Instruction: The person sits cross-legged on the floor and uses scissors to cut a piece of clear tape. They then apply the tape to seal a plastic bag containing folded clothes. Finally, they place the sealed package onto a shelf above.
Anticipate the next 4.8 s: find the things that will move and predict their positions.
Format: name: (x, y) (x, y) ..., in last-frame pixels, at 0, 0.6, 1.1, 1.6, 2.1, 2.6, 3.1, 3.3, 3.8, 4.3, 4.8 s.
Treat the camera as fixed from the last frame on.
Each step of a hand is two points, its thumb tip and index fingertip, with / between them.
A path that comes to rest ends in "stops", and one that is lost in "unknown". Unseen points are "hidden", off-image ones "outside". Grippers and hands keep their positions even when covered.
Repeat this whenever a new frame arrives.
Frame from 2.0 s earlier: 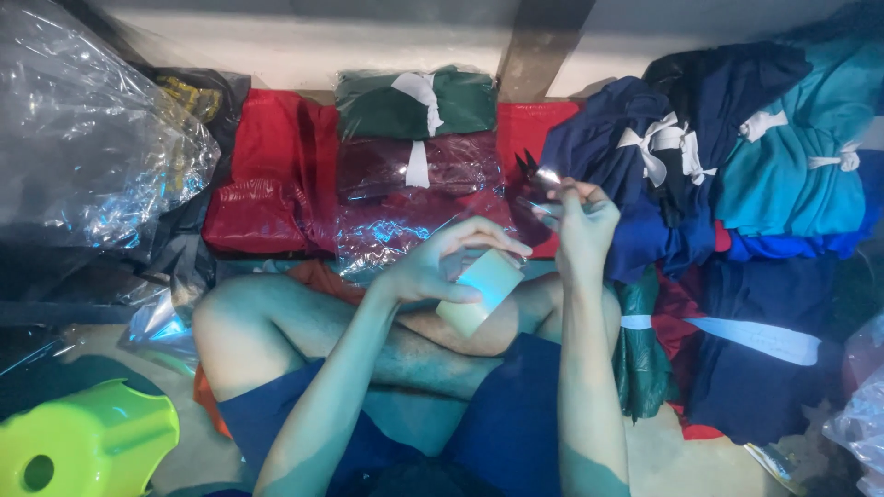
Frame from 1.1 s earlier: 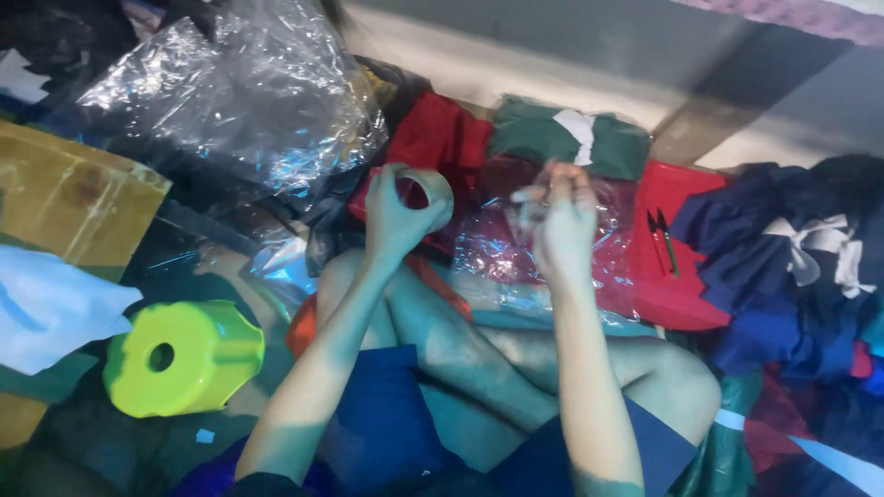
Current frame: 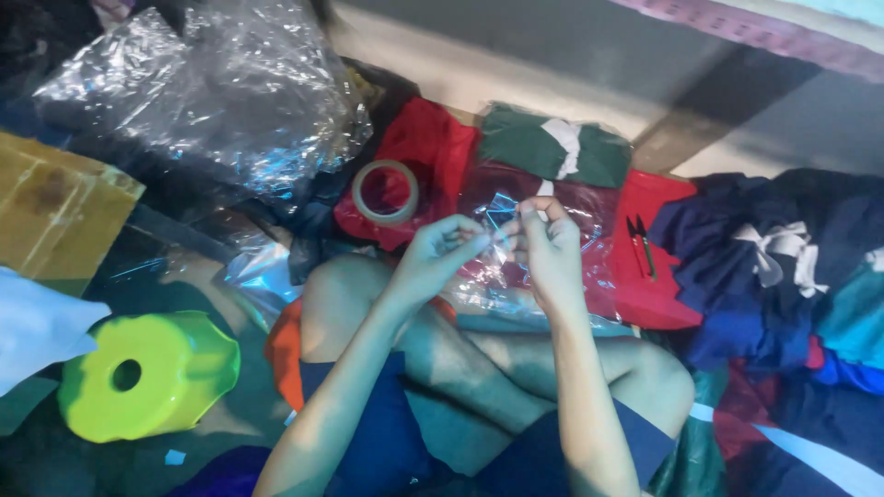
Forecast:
small thread scissors: (642, 246) (642, 246) (642, 246) (642, 246) (646, 239) (664, 282) (615, 308) (600, 300) (608, 272) (603, 265) (578, 273)
piece of clear tape: (500, 215) (598, 263) (598, 268) (583, 276) (571, 262) (604, 275) (592, 282) (576, 280) (554, 285) (551, 277) (529, 264)
left hand: (484, 245)/(487, 232) (584, 292)/(572, 252) (592, 286)/(599, 280) (592, 292)/(606, 257) (566, 284)/(573, 248) (610, 290)/(621, 255) (590, 304)/(604, 271) (567, 308)/(581, 272) (553, 307)/(568, 268) (544, 307)/(562, 256) (520, 291)/(535, 239)
right hand: (528, 206)/(521, 207) (634, 257)/(623, 259) (628, 252)/(618, 255) (619, 247)/(609, 250) (626, 254)/(647, 238) (669, 298)/(666, 285) (628, 310)/(612, 334) (607, 303)/(603, 327) (583, 266)/(589, 292) (570, 265)/(572, 278) (586, 263)/(564, 277)

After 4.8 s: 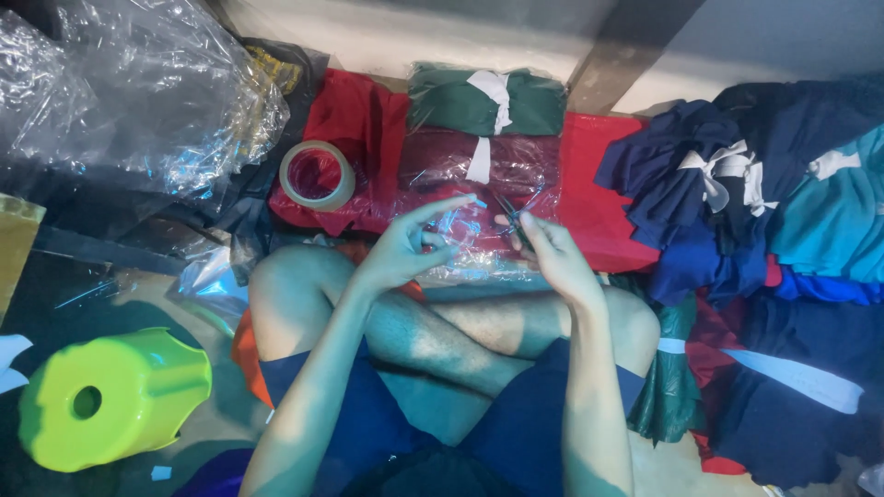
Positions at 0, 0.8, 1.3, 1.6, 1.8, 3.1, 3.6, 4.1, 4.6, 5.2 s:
small thread scissors: (515, 225) (489, 240) (489, 241) (488, 240) (487, 240) (486, 242) (488, 240) (488, 242) (595, 196) (593, 200)
piece of clear tape: (461, 225) (464, 235) (466, 234) (465, 233) (464, 234) (465, 241) (465, 242) (465, 242) (477, 241) (488, 243)
left hand: (456, 254)/(462, 198) (454, 266)/(469, 215) (452, 263)/(470, 213) (451, 266)/(468, 218) (453, 267)/(471, 216) (459, 266)/(477, 219) (457, 266)/(479, 219) (462, 271)/(475, 200) (467, 274)/(476, 193) (497, 271)/(468, 167)
right hand: (520, 213)/(504, 231) (494, 239)/(499, 267) (491, 239)/(503, 270) (485, 237)/(501, 269) (486, 238)/(501, 271) (491, 239)/(507, 271) (490, 238)/(509, 271) (490, 241)/(507, 271) (587, 196)/(595, 188) (526, 235)/(506, 200)

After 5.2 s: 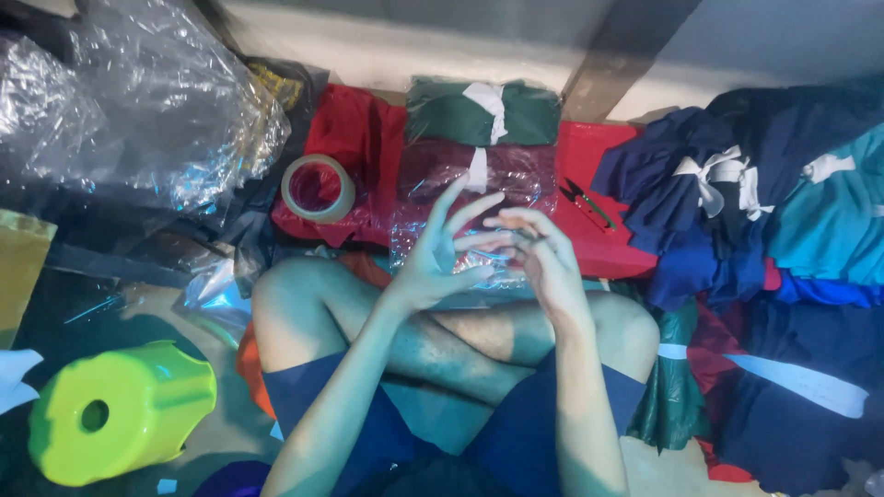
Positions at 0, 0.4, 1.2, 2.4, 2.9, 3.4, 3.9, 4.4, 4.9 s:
piece of clear tape: (488, 248) (538, 227) (876, 189) (843, 55) (849, 72) (674, 148) stops
left hand: (496, 276)/(467, 176) (543, 254)/(521, 138) (607, 162)/(616, 108) (772, 129)/(658, 68) (729, 125)/(645, 73) (487, 228)/(486, 205) (430, 247)/(463, 229) (456, 251)/(485, 241) (493, 246)/(490, 247)
right hand: (524, 241)/(505, 207) (546, 227)/(550, 220) outside outside outside (569, 230)/(557, 220) (491, 254)/(481, 230) (482, 249)/(481, 248) (490, 258)/(492, 265)

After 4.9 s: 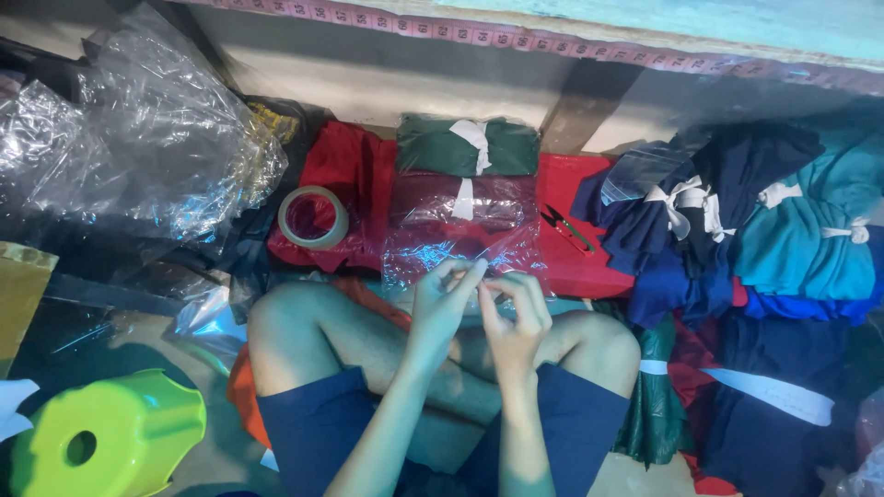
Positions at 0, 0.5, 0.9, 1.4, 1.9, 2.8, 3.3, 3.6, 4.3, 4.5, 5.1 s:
left hand: (484, 264)/(481, 266) (487, 281)/(484, 270) (496, 291)/(492, 277) (494, 288)/(495, 272) (460, 278)/(479, 236) (376, 275)/(402, 246) (381, 291)/(411, 257) (404, 253)/(410, 245) (398, 252)/(403, 249) (398, 251)/(403, 249) (391, 251)/(397, 255)
right hand: (481, 276)/(483, 281) (516, 274)/(495, 262) (496, 279)/(494, 279) (498, 271)/(494, 267) (481, 278)/(482, 271) (563, 271)/(551, 252) (533, 273)/(531, 267) (539, 265)/(539, 257) (541, 275)/(542, 276) stops

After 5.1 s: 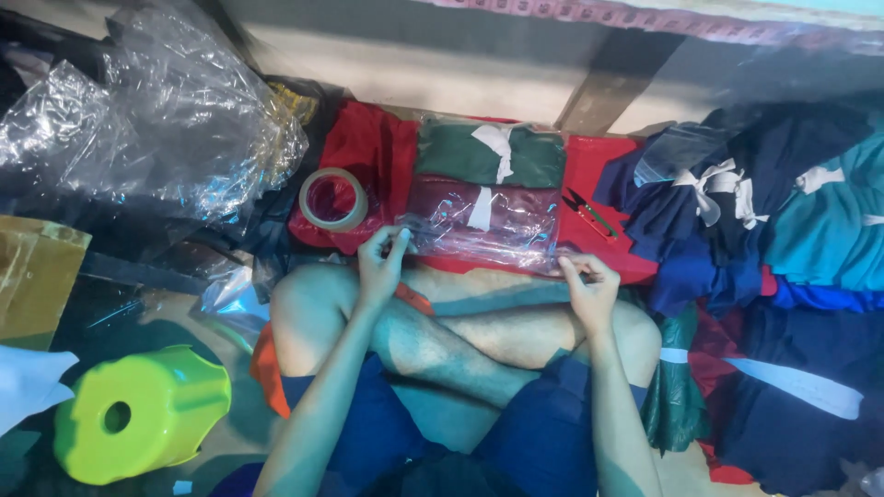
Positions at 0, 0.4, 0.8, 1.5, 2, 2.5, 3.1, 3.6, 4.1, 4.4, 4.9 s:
left hand: (407, 234)/(413, 238) (402, 235)/(410, 237) (396, 247)/(399, 264) (401, 256)/(396, 242) (400, 256)/(407, 253) (400, 263)/(405, 254) (398, 251)/(403, 243) (400, 250)/(405, 243) (401, 228)/(405, 223) (399, 223)/(402, 219) (402, 227)/(406, 226)
right hand: (558, 260)/(558, 264) (561, 260)/(558, 270) (568, 269)/(573, 289) (560, 275)/(564, 285) (558, 278)/(555, 261) (566, 281)/(559, 270) (572, 275)/(563, 270) (575, 269)/(572, 260) (601, 246)/(597, 238) (573, 273)/(579, 242) (570, 264)/(574, 268)

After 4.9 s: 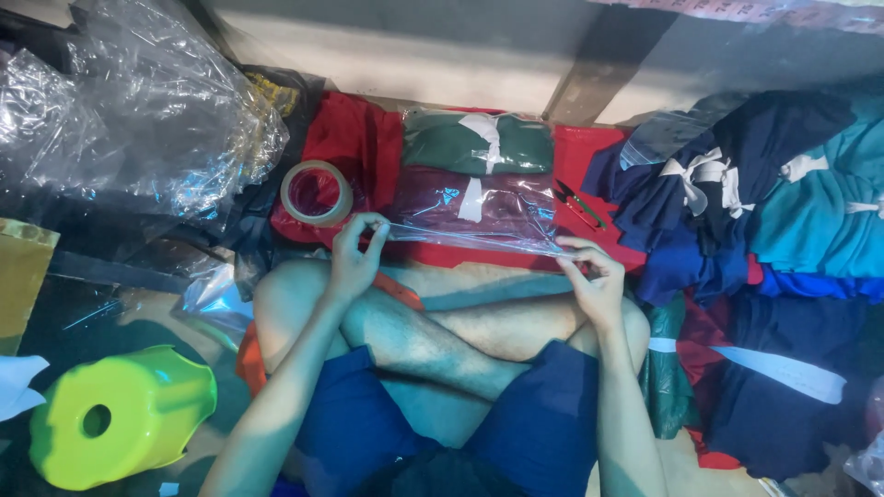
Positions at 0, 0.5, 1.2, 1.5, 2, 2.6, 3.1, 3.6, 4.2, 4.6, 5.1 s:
left hand: (385, 227)/(389, 226) (391, 225)/(390, 220) (388, 227)/(393, 216) (389, 240)/(399, 236) (387, 242)/(397, 234) (392, 258)/(396, 245) (394, 225)/(396, 224) (389, 221)/(397, 219) (394, 214)/(396, 213) (397, 208)/(394, 208) (447, 238)/(422, 215)
right hand: (557, 259)/(561, 263) (560, 244)/(559, 240) (568, 249)/(572, 228) (561, 255)/(560, 248) (547, 273)/(546, 249) (553, 263)/(549, 257) (563, 239)/(561, 243) (570, 237)/(570, 235) (564, 218)/(564, 222) (557, 219)/(570, 209) (550, 218)/(561, 215)

